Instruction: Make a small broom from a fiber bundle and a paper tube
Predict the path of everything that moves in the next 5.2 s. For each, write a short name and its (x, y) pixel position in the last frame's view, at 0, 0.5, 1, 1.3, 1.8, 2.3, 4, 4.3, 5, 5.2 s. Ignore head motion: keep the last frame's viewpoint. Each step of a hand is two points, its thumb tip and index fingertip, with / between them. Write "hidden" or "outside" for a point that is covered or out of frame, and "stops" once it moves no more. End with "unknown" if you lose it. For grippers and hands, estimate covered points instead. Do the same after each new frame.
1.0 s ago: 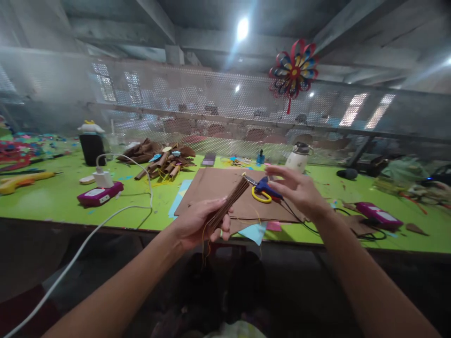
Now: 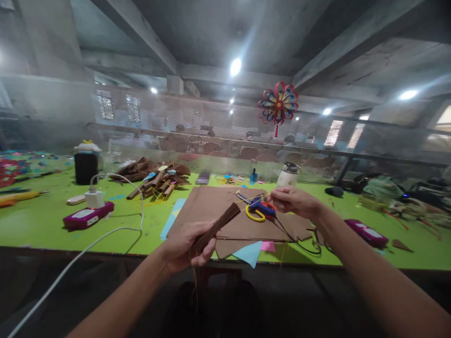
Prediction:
brown fiber bundle: (215, 228) (220, 232) (226, 240) (231, 244) (246, 237) (255, 287) (250, 257) (225, 254) (214, 212) (214, 196)
yellow string: (254, 201) (258, 202) (200, 264) (201, 275) (211, 237) (201, 278) (234, 276) (242, 290) hidden hidden
left hand: (214, 222)/(219, 236) (218, 229)/(225, 242) (229, 232)/(234, 251) (229, 227)/(237, 254) (192, 225)/(197, 234) (171, 237)/(157, 274) unknown
right hand: (272, 192)/(270, 203) (277, 190)/(278, 198) (239, 244)/(228, 223) (244, 246)/(245, 246) (252, 246)/(250, 248) (271, 291)/(278, 306) (257, 263)/(256, 266) (225, 268)/(220, 266) (219, 215)/(219, 221) (221, 200)/(221, 206)

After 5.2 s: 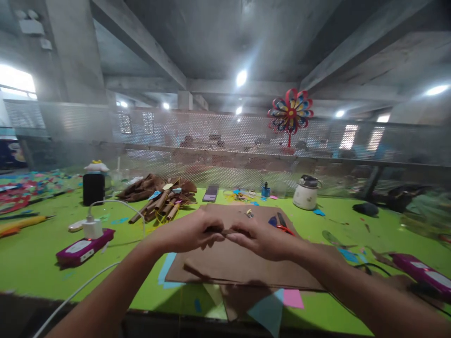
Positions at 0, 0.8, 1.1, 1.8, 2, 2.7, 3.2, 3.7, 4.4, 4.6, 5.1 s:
brown fiber bundle: (223, 231) (231, 230) (237, 239) (240, 241) (238, 242) (236, 242) (236, 236) (235, 235) stops
yellow string: hidden (257, 229) (241, 246) (242, 252) (241, 253) (238, 254) (237, 249) (240, 244) (251, 240) (250, 237) (190, 282)
left hand: (225, 237)/(217, 246) (233, 235)/(230, 238) unknown
right hand: (231, 238)/(231, 243) (288, 200)/(284, 199) (242, 250)/(237, 240) (245, 247)/(245, 250) (246, 248)/(243, 249) (244, 249)/(240, 242) (247, 242)/(247, 229) (250, 241)/(248, 237) (280, 203)/(282, 212) (253, 234)/(262, 248) (307, 193)/(313, 184)

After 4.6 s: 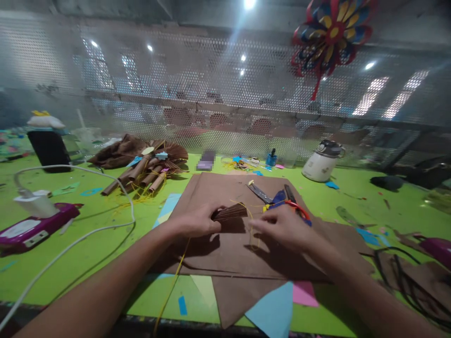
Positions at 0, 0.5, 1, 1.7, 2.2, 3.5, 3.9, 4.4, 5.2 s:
brown fiber bundle: (227, 213) (226, 214) (239, 219) (229, 228) (221, 243) (226, 243) (226, 243) (238, 242) (233, 220)
yellow string: (248, 214) (177, 261) (175, 277) (186, 259) (186, 259) (186, 259) (186, 259) (186, 259) (252, 213)
left hand: (218, 228)/(233, 219) (216, 225)/(226, 219) (230, 223)/(231, 215) (230, 204)/(227, 211) (222, 192)/(213, 203) (240, 206)/(237, 205) (239, 196)/(224, 212) (246, 260)/(246, 235) (239, 225)/(229, 224)
right hand: (254, 218)/(264, 234) (337, 165)/(350, 152) (242, 230)/(241, 209) (246, 231)/(249, 235) (236, 244)/(243, 234) (253, 213)/(252, 216) (249, 215)/(248, 220) (259, 253)/(249, 233) (271, 220)/(267, 221)

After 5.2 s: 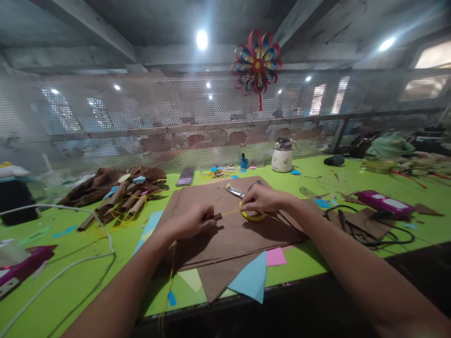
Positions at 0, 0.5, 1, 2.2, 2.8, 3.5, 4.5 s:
brown fiber bundle: (211, 220) (211, 220) (209, 231) (211, 236) (213, 236) (212, 227) (212, 233)
yellow string: (231, 212) (238, 211) (245, 225) (239, 229) (239, 229) (247, 221) (239, 227)
blue glue gun: (254, 190) (254, 190) (254, 190) (269, 171) (260, 185) stops
red-handled scissors: (262, 198) (262, 198) (262, 198) (262, 198) (262, 198) (262, 198) (247, 196)
left hand: (217, 222)/(209, 225) (218, 223)/(210, 224) (213, 235)/(206, 231) (217, 240)/(209, 236) (219, 239)/(210, 237) (216, 231)/(209, 229) (214, 242)/(213, 230)
right hand: (242, 211)/(241, 214) (288, 199)/(294, 201) unknown

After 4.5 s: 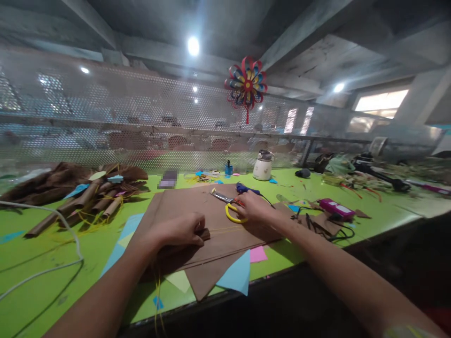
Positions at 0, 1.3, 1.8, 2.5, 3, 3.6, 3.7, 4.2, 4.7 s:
brown fiber bundle: (201, 236) (203, 235) (209, 233) (211, 225) (206, 239) (196, 245) (195, 245) (180, 246) (180, 246)
yellow string: (225, 231) (224, 231) (226, 231) (226, 225) (227, 232) (234, 236) (233, 235) (155, 288) (155, 288)
yellow-handled scissors: (231, 207) hidden (219, 203) stops
small brown paper sheet: (205, 278) (205, 278) (205, 278) (205, 278) (205, 278) (202, 275) (202, 272) (205, 234) (223, 212)
left hand: (203, 245)/(201, 233) (207, 246)/(208, 233) (212, 246)/(208, 231) (216, 234)/(212, 228) (209, 248)/(212, 229) (210, 244)/(213, 229) (210, 244)/(213, 228) (207, 220)/(211, 218) (187, 187)/(208, 195)

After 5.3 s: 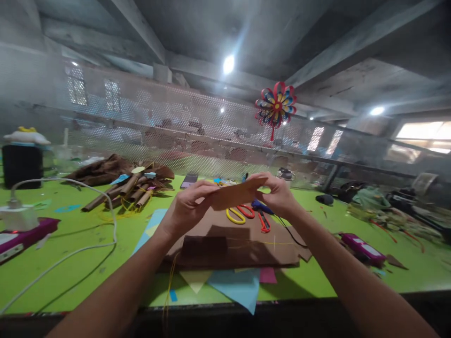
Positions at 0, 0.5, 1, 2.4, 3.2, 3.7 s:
brown fiber bundle: (204, 244) (204, 244) hidden (219, 238) (219, 242) (217, 241)
yellow string: (171, 272) (171, 272) (171, 272) (237, 252) (234, 241) (247, 237)
small brown paper sheet: (234, 194) (238, 207) (233, 223) (239, 238) stops
left hand: (217, 197)/(223, 192) (223, 211)/(231, 212) unknown
right hand: (252, 191)/(247, 190) (255, 215)/(246, 210) (253, 230)/(244, 233) (260, 255)/(248, 246) (239, 242)/(241, 246) (277, 231)/(270, 229)

